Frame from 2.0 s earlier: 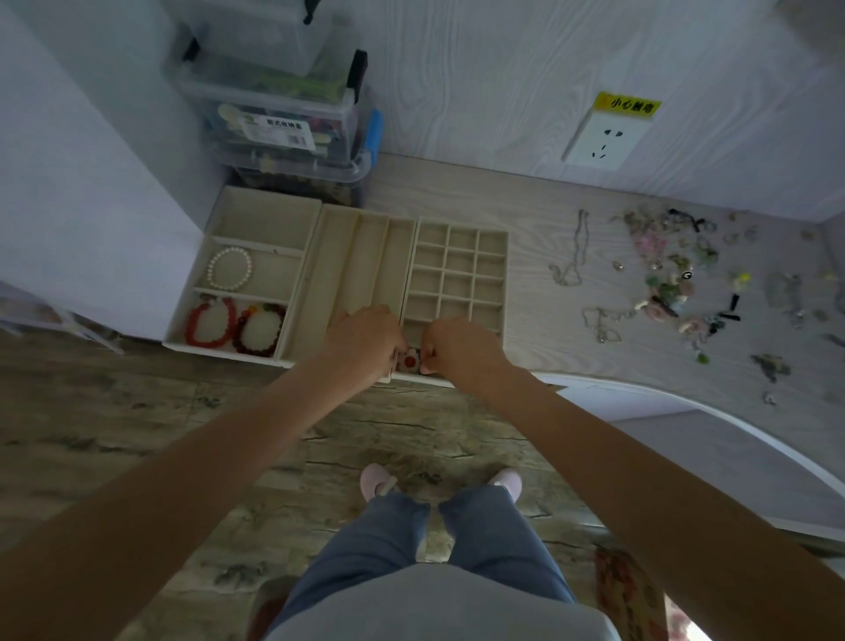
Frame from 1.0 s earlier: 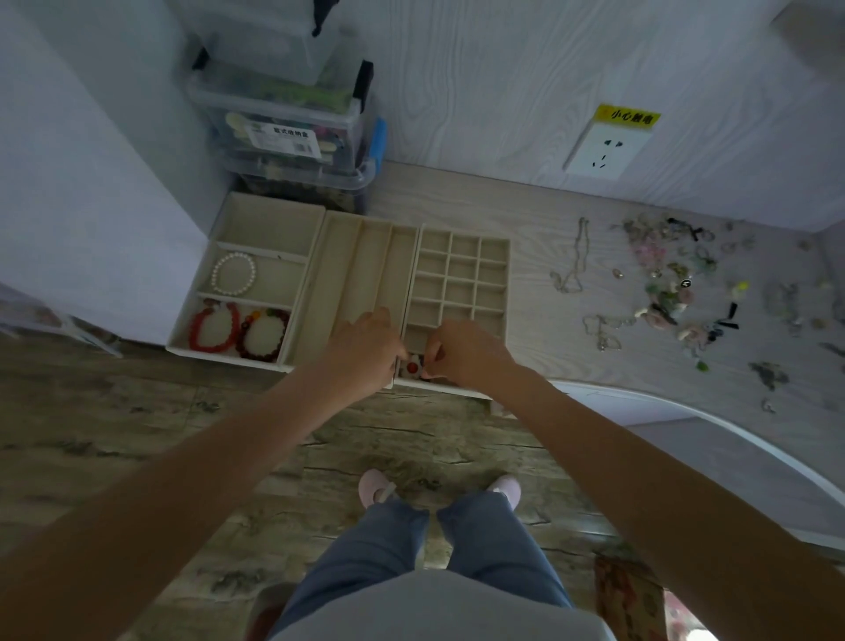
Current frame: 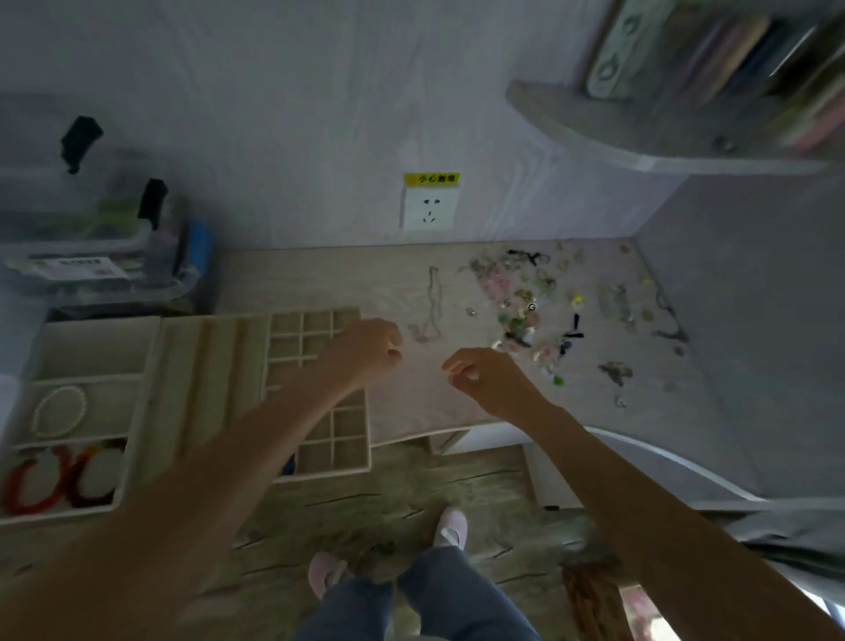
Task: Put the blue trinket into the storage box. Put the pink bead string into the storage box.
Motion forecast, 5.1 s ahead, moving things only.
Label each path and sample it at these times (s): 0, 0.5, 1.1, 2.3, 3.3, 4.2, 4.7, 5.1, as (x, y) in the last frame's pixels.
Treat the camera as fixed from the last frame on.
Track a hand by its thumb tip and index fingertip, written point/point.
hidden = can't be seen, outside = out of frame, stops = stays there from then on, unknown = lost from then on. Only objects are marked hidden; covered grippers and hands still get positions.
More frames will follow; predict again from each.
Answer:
pale pink bead string: (495, 284) (495, 284) (502, 275) (431, 263) (274, 276) (70, 402) (82, 406) (80, 402)
left hand: (395, 349)/(398, 338) (488, 293)/(504, 278) (494, 259)/(491, 263) (428, 241)/(433, 256) (250, 247)/(259, 259) (51, 411)/(62, 399) (59, 435)/(87, 410) (75, 437)/(113, 411)
right hand: (453, 377)/(447, 373) (540, 313)/(528, 288) (517, 274)/(510, 270) (433, 243)/(432, 261) (298, 267)/(295, 282) (110, 378)/(109, 381) (131, 383)/(130, 387) (96, 371)/(90, 371)

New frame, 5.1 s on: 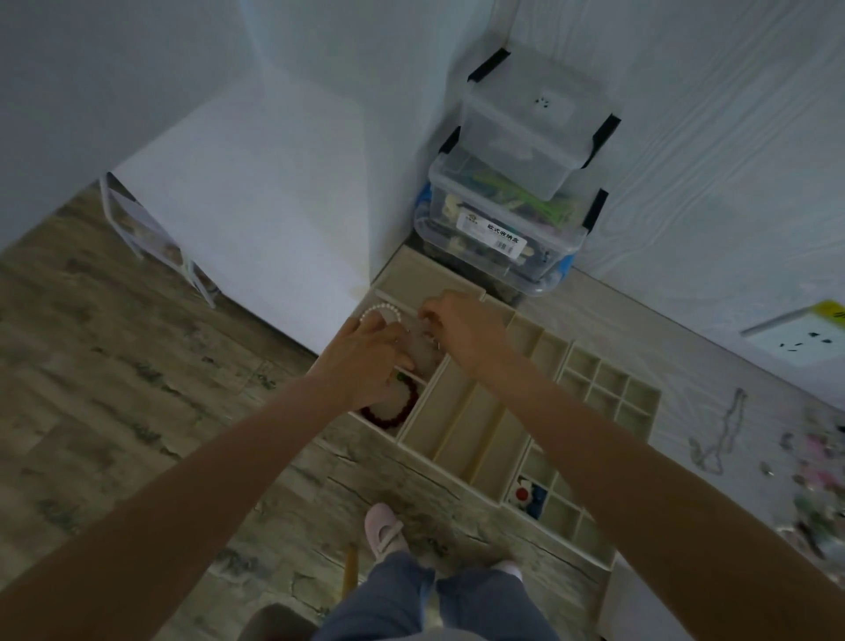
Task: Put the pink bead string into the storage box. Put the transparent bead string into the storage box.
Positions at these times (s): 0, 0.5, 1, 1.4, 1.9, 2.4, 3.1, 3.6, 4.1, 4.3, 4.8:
left hand: (394, 366)/(419, 356) (390, 366)/(421, 358) (388, 366)/(420, 363) (391, 365)/(423, 361) (388, 370)/(417, 357) (396, 354)/(421, 341) (773, 403)/(763, 403) outside outside outside outside
right hand: (431, 320)/(419, 311) (438, 331)/(441, 332) (436, 317)/(433, 312) (441, 338)/(445, 335) (438, 336)/(444, 332) (450, 334)/(447, 328) (794, 474)/(776, 460) outside outside outside outside

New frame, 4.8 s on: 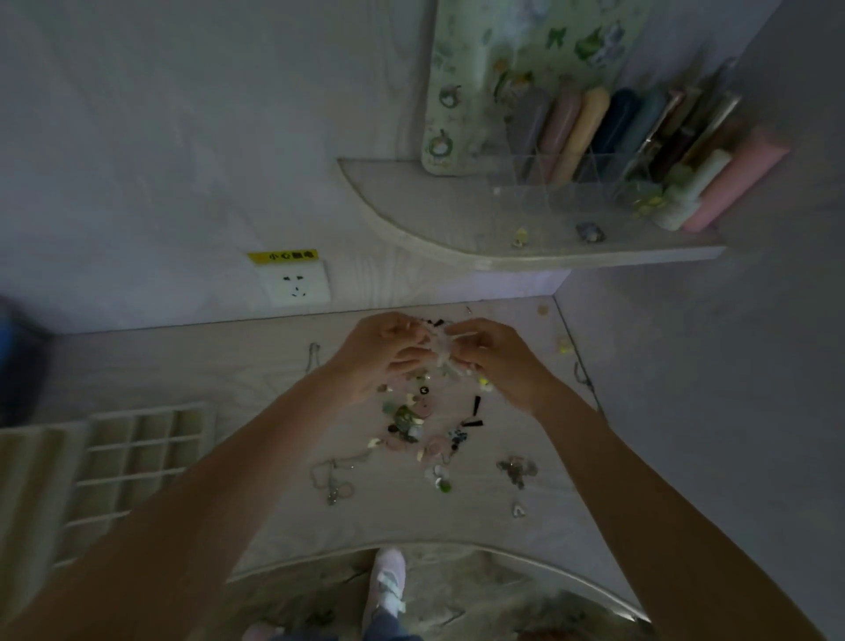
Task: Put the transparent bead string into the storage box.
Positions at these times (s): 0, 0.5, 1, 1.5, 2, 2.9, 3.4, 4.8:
transparent bead string: (441, 346) (214, 385) outside outside outside outside outside outside
left hand: (423, 333)/(428, 334) (163, 364)/(142, 368) outside outside outside outside outside outside
right hand: (451, 351)/(444, 336) (198, 364)/(193, 374) outside outside outside outside outside outside

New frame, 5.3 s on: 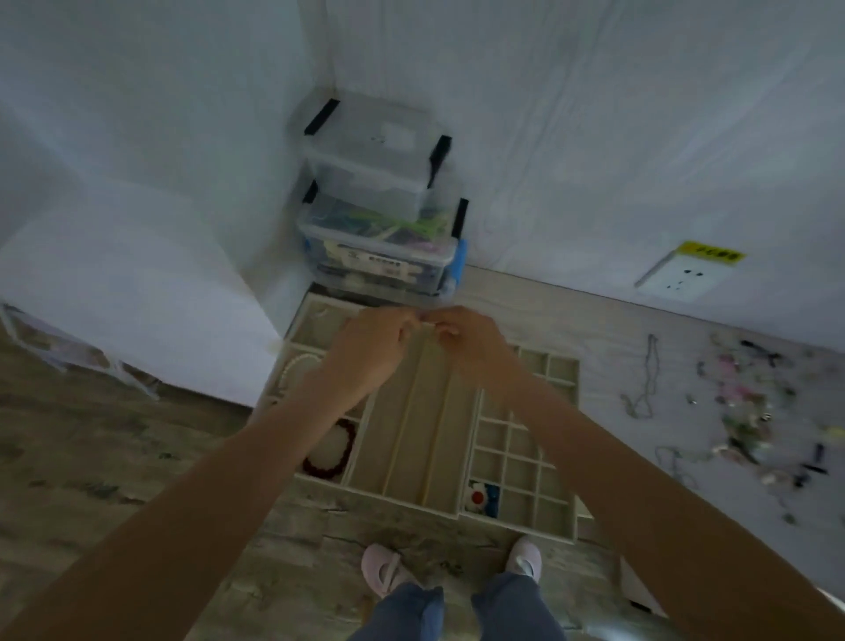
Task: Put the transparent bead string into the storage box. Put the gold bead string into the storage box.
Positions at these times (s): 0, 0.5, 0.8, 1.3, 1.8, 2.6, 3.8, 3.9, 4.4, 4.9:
thin gold bead string: (706, 370) (706, 370) (706, 370) (706, 370) (726, 367) (825, 369) (442, 344) (402, 340) (371, 342) (369, 337)
left hand: (401, 324)/(416, 320) (648, 376)/(655, 373) (728, 413)/(726, 404) (761, 457)/(767, 395) (743, 393)/(737, 386) (826, 345)/outside (428, 330)/(426, 335) (388, 328)/(386, 336) (351, 346)/(365, 336) (348, 350)/(373, 338)
right hand: (447, 332)/(425, 311) (714, 416)/(693, 387) (805, 462)/(781, 428) (792, 463)/(816, 415) (793, 464)/(809, 418) (835, 385)/(839, 350) (461, 339)/(456, 338) (427, 334)/(422, 335) (395, 348)/(382, 344) (398, 348)/(389, 347)

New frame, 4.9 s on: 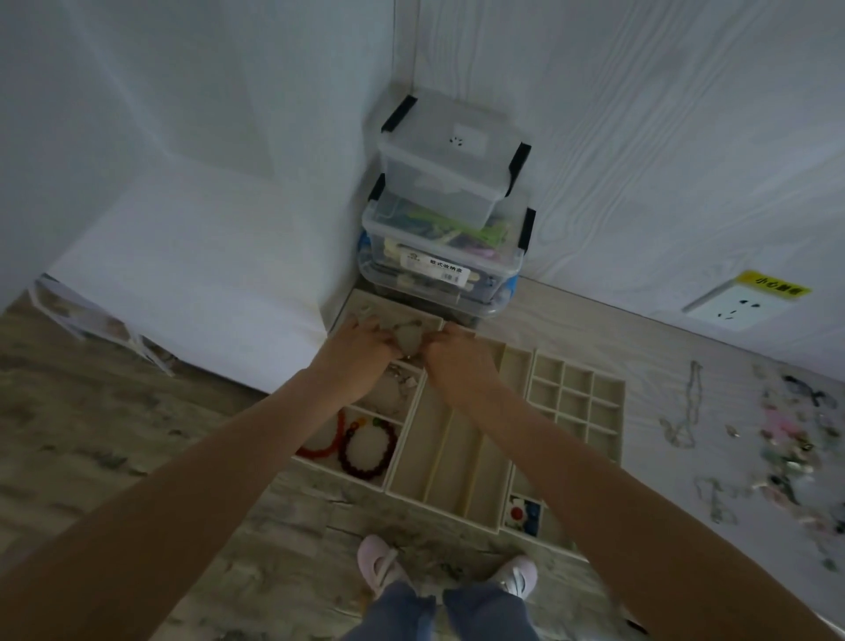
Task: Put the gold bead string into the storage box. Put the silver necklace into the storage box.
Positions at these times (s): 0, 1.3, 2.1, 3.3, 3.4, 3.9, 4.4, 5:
silver chain necklace: (689, 407) (689, 407) (689, 407) (716, 366) (703, 363) (589, 366) (460, 395) (442, 402)
left hand: (388, 352)/(412, 341) (418, 355)/(444, 335) (671, 414)/(679, 392) (676, 349)/(713, 345) (648, 339)/(685, 335) (535, 321)/(542, 332) (414, 389)/(421, 388) (407, 462)/(405, 457)
right hand: (439, 353)/(427, 352) (484, 366)/(461, 333) (742, 400)/(714, 356) (753, 343)/(768, 337) (750, 342)/(762, 334) (645, 359)/(636, 349) (501, 346)/(490, 345) (478, 345)/(463, 349)

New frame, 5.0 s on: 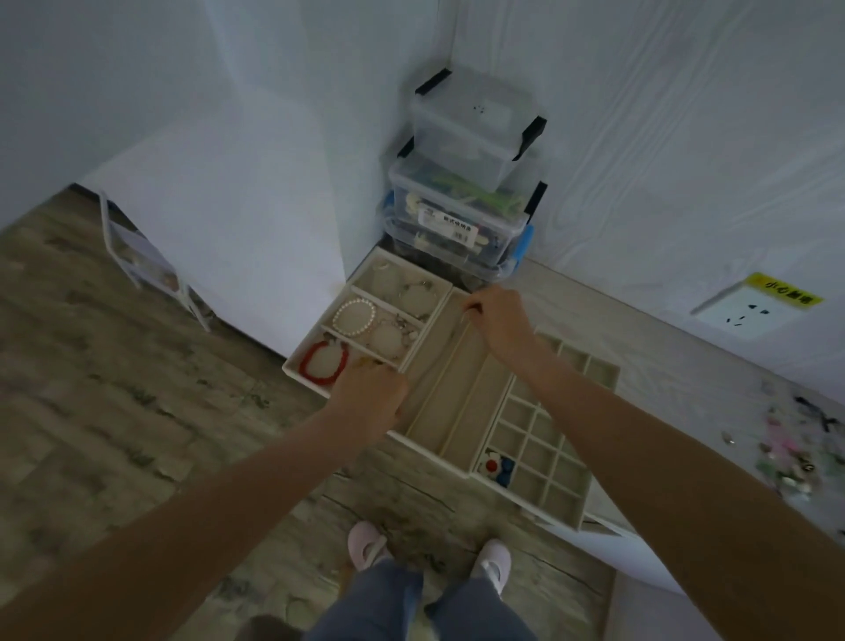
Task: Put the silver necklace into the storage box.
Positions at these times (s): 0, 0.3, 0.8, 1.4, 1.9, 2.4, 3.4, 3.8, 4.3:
left hand: (396, 399)/(395, 396) (359, 431)/(371, 418) (385, 399)/(395, 394) (387, 402)/(399, 401) (367, 420)/(398, 405) (390, 391)/(418, 365) (396, 381)/(418, 363) (393, 388)/(418, 364) (421, 363)/(441, 344)
right hand: (478, 308)/(465, 312) (461, 308)/(448, 315) (460, 302)/(450, 303) (453, 298)/(449, 299) (462, 327)/(451, 317) (457, 326)/(451, 321) (455, 326)/(447, 316) (458, 326)/(448, 313) (471, 327)/(457, 305)

